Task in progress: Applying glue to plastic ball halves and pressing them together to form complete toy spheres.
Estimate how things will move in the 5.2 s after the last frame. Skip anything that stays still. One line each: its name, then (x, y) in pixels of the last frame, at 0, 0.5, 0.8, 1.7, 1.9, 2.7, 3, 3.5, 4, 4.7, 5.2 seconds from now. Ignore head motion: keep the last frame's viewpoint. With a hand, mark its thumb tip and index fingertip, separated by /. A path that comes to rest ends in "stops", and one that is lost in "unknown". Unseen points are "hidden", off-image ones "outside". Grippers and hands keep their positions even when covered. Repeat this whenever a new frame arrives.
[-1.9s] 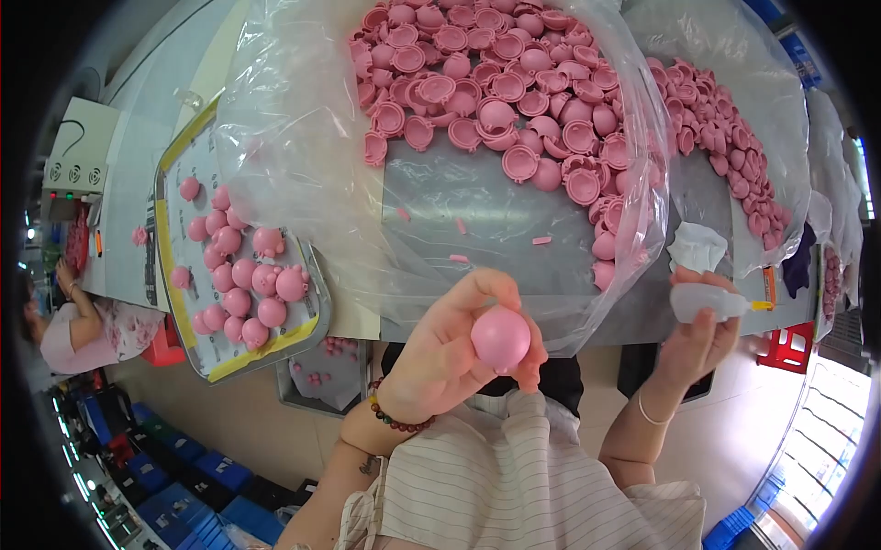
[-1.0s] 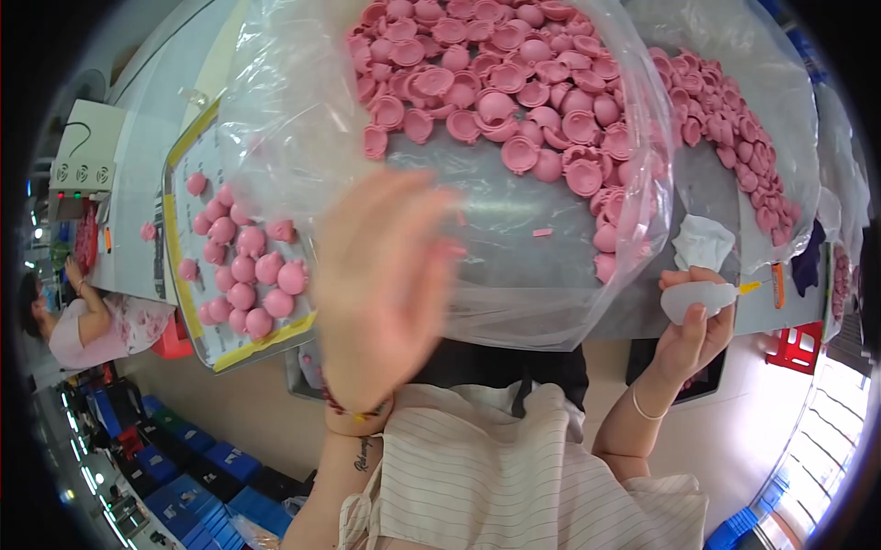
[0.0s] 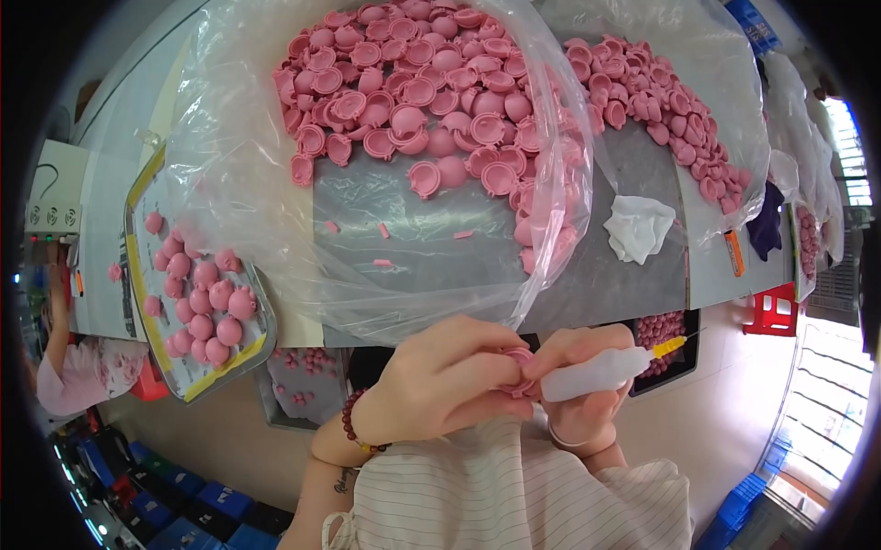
glue bottle with yellow nozzle: (597, 373) (605, 348) (582, 407) (555, 396) (565, 393) (692, 286) (749, 256) (742, 254) (732, 250) stops
pink ball half: (519, 373) (459, 347) (466, 343) (464, 347) (462, 349) (436, 361) (440, 365) (463, 374) (458, 356) (475, 343) (490, 355)
pink molded ball half: hidden hidden hidden hidden hidden hidden hidden hidden (575, 284) (549, 284) (508, 352)
left hand: (523, 410)/(508, 372) (456, 384)/(448, 308) (456, 376)/(446, 302) (459, 394)/(450, 313) (461, 395)/(449, 317) (425, 392)/(426, 324) (412, 389)/(432, 321) (464, 416)/(446, 347) (460, 403)/(445, 332) (479, 389)/(463, 318) (485, 385)/(481, 327)
right hand: (608, 407)/(580, 344) (608, 383)/(621, 292) (579, 472)/(561, 375) (562, 470)/(539, 357) (583, 468)/(554, 349) (719, 308)/(728, 259) (745, 255)/(769, 258) (712, 194)/(721, 184) (593, 308)/(598, 270) (562, 301)/(573, 267) (507, 358)/(519, 334)

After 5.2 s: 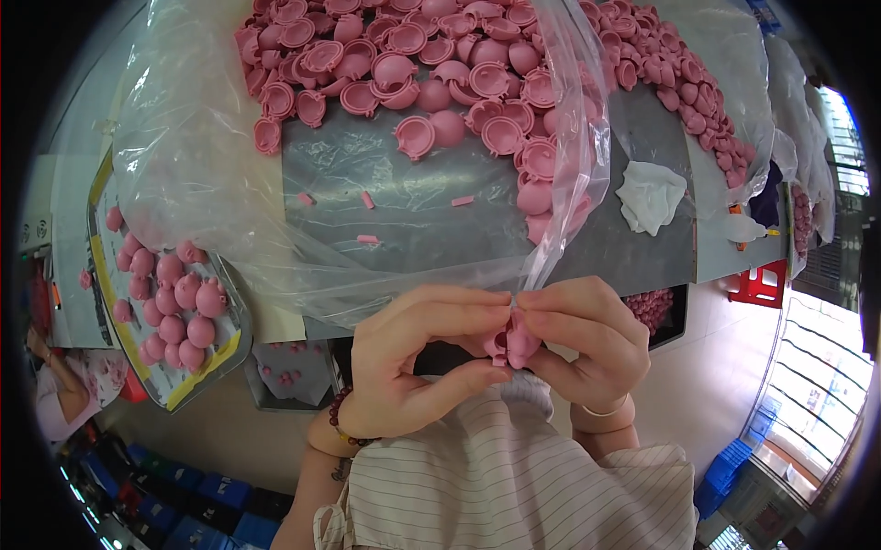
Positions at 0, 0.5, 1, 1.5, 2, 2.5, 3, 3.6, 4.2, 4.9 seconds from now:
glue bottle with yellow nozzle: (743, 230) (743, 230) (743, 230) (742, 217) (760, 242) (685, 235) (680, 237) (690, 275) (615, 333) (619, 413)
pink ball half: (500, 342) (509, 337) (494, 351) (475, 366) (444, 346) (352, 367) (259, 320) (192, 277) stops
pink molded ball half: (520, 338) (522, 334) (498, 360) (478, 371) (444, 349) (353, 370) (259, 321) (192, 277) stops
pink ball half: (414, 136) (414, 136) (414, 136) (414, 136) (414, 136) (414, 136) (414, 136) (464, 229) (515, 333) (508, 332)
left hand: (495, 375)/(491, 312) (509, 381)/(511, 310) (504, 409)/(487, 329) (479, 432)/(478, 335) (426, 428)/(458, 293) (369, 381)/(333, 333) (214, 260)/(184, 225) (478, 270)/(499, 239) (514, 387)/(493, 294) (486, 379)/(489, 292)
right hand: (518, 343)/(535, 319) (518, 347)/(530, 327) (617, 330)/(637, 324) (734, 227)/(756, 235) (760, 235)/(758, 235) (711, 248)/(688, 208) (700, 247)/(676, 207) (707, 298)/(674, 239) (632, 367)/(604, 281) (629, 496)/(614, 379)

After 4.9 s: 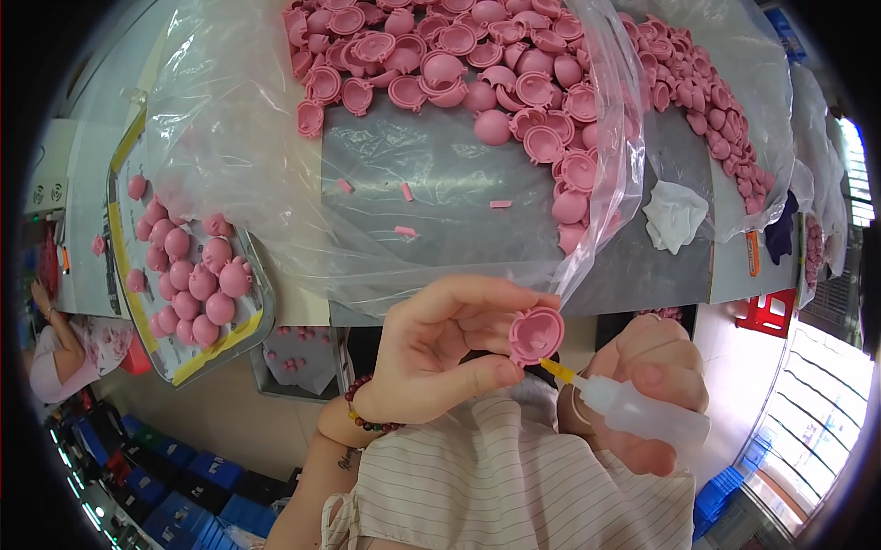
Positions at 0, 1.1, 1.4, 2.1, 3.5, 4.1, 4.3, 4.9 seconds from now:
glue bottle with yellow nozzle: (643, 414) (649, 392) (646, 392) (760, 258) (750, 248) stops
pink ball half: (535, 334) (536, 338) (534, 335) (511, 333) (521, 351) (534, 339) (535, 339) (524, 344)
pink molded ball half: hidden hidden hidden hidden (603, 264) (548, 343) (553, 342) (528, 352)
left hand: (514, 377)/(525, 293) (520, 390)/(523, 307) (515, 374)/(520, 310) (476, 359)/(499, 274) (517, 395)/(515, 316) (523, 363)/(525, 309) (524, 366)/(529, 314) (529, 399)/(529, 315)
right hand: (641, 498)/(636, 384) (664, 475)/(659, 349) (662, 471)/(654, 346) (760, 257)/(781, 261) (618, 285)/(626, 252) (538, 376)/(565, 315) (542, 372)/(570, 313) (542, 353)/(560, 346)

